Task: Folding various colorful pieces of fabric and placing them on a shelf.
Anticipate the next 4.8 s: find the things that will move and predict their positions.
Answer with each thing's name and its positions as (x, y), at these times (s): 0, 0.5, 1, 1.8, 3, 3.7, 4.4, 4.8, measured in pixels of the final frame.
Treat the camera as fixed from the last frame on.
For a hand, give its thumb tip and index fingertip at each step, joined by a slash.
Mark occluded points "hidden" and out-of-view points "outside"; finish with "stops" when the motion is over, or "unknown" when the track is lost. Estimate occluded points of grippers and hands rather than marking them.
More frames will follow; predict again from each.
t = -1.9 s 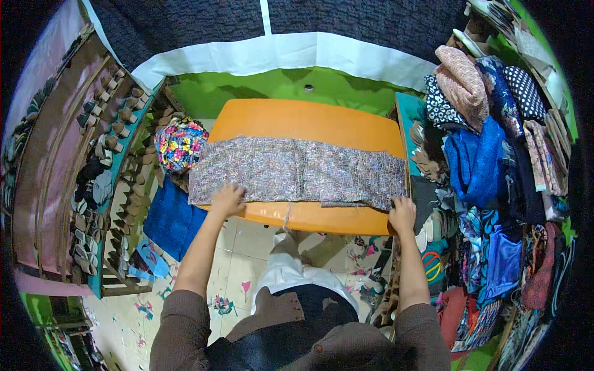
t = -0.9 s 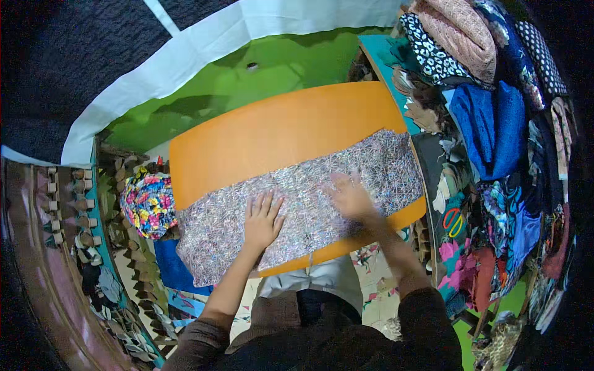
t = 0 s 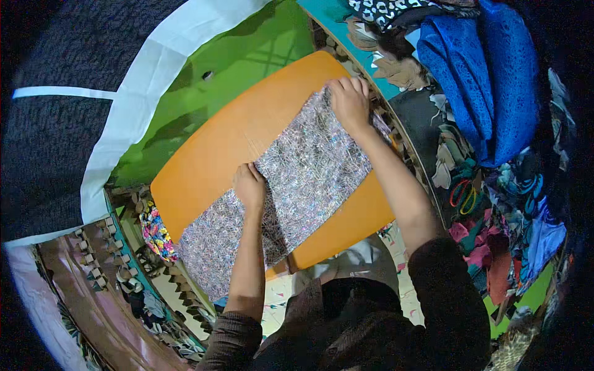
silvery speckled fabric: (278, 199) (278, 191) (279, 191) (253, 223) (240, 231) (239, 234) (259, 215) (267, 207)
left hand: (252, 163)/(251, 168) (277, 168)/(263, 152) (313, 187)/(300, 170) (200, 248)/(189, 241) (198, 257)/(185, 257) (190, 258)/(192, 255) (233, 201)/(221, 188) (256, 186)/(251, 177)
right hand: (334, 89)/(331, 84) (295, 154)/(282, 141) (312, 163)/(306, 142) (250, 186)/(239, 172) (242, 182)/(232, 169) (237, 184)/(229, 172) (317, 212)/(332, 201) (287, 210)/(286, 204)

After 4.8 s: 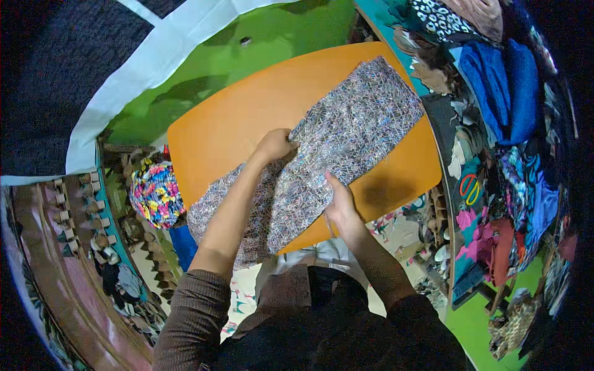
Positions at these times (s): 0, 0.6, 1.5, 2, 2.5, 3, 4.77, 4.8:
silvery speckled fabric: (304, 169) (310, 166) (329, 83) (315, 123) (305, 149) (308, 151) (296, 154) (298, 154)
left hand: (298, 145)/(291, 137) (301, 136)/(303, 130) (291, 24)/(290, 14) (274, 177)/(280, 165) (274, 211)/(270, 209) (291, 139)/(274, 134) (305, 207)/(267, 207) (306, 206)/(267, 207)
right hand: (328, 173)/(323, 169) (345, 167)/(354, 162) (399, 13)/(395, 12) (353, 174)/(352, 163) (351, 180)/(350, 179) (350, 126)/(350, 124) (313, 178)/(299, 173) (309, 153)/(298, 145)

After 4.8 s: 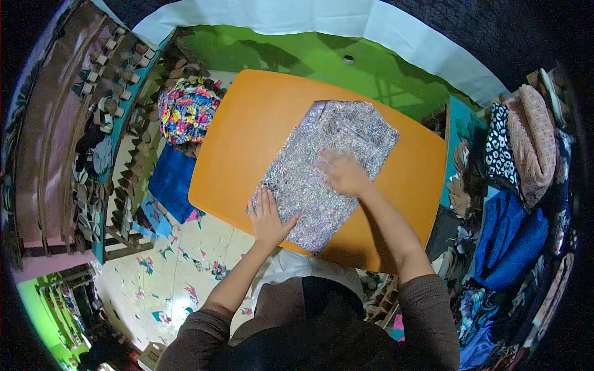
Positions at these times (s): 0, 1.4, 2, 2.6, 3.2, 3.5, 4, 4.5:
silvery speckled fabric: (322, 172) (329, 167) (327, 162) (324, 163) (327, 167) (325, 167) (321, 174) (310, 175)
left hand: (295, 214)/(267, 191) (330, 108)/(330, 117) (323, 159)/(317, 137) (317, 157)/(313, 136) (257, 197)/(271, 180) (245, 210)/(263, 197) (255, 204)/(263, 198) (305, 116)/(304, 113)
right hand: (330, 178)/(327, 165) (359, 113)/(351, 101) (347, 111)/(349, 97) (378, 146)/(382, 139) (339, 226)/(344, 204) (321, 251)/(333, 229) (315, 249)/(316, 236) (366, 171)/(365, 166)

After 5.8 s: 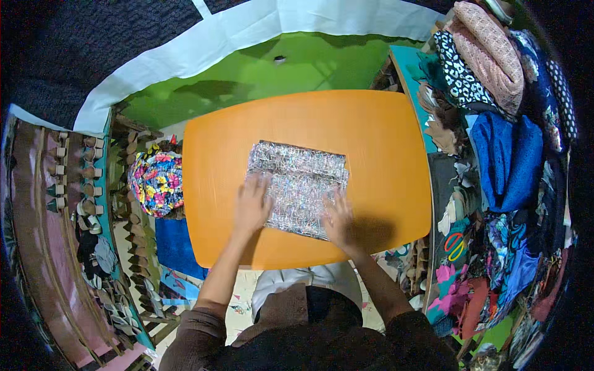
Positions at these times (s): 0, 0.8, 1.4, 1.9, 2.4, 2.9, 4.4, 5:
silvery speckled fabric: (297, 189) (302, 189) (302, 198) (311, 224) (440, 294) hidden hidden hidden
left hand: (270, 197)/(263, 178) (263, 166)/(254, 164) (261, 199)/(252, 188) (296, 211)/(297, 203) (420, 260)/(420, 247) unknown
right hand: (325, 213)/(329, 193) (343, 192)/(351, 186) (341, 217)/(350, 208) (336, 238)/(330, 228) (434, 306)/(440, 287) unknown

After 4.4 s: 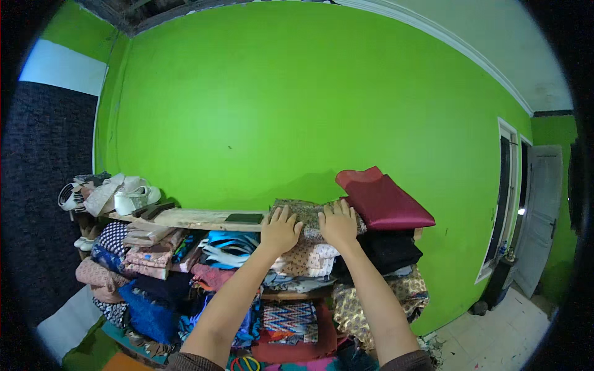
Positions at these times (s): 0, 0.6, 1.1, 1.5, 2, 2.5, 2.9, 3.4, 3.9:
silvery speckled fabric: (311, 217) (303, 228) hidden hidden hidden hidden hidden hidden hidden
left hand: (300, 223)/(293, 215) outside/(175, 360) unknown
right hand: (320, 217)/(326, 207) (195, 355)/(191, 348) unknown

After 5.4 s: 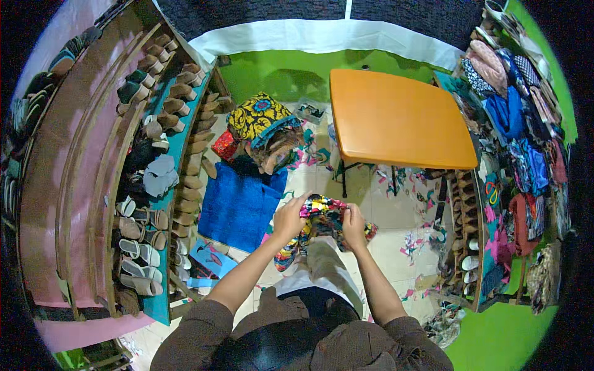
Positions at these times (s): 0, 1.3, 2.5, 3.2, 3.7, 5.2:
multicolored floral fabric: (320, 225) (401, 196) (413, 184) (399, 170) (399, 178) (410, 175)
left hand: (300, 215)/(306, 196) (403, 183)/(395, 174) (422, 171)/(412, 161) (398, 157)/(394, 152) (370, 150)/(362, 130) (377, 171)/(363, 152)
right hand: (347, 210)/(347, 205) (422, 186)/(421, 175) (419, 197)/(418, 197) (446, 169)/(444, 158) (452, 176)/(447, 171) (453, 155)/(460, 140)

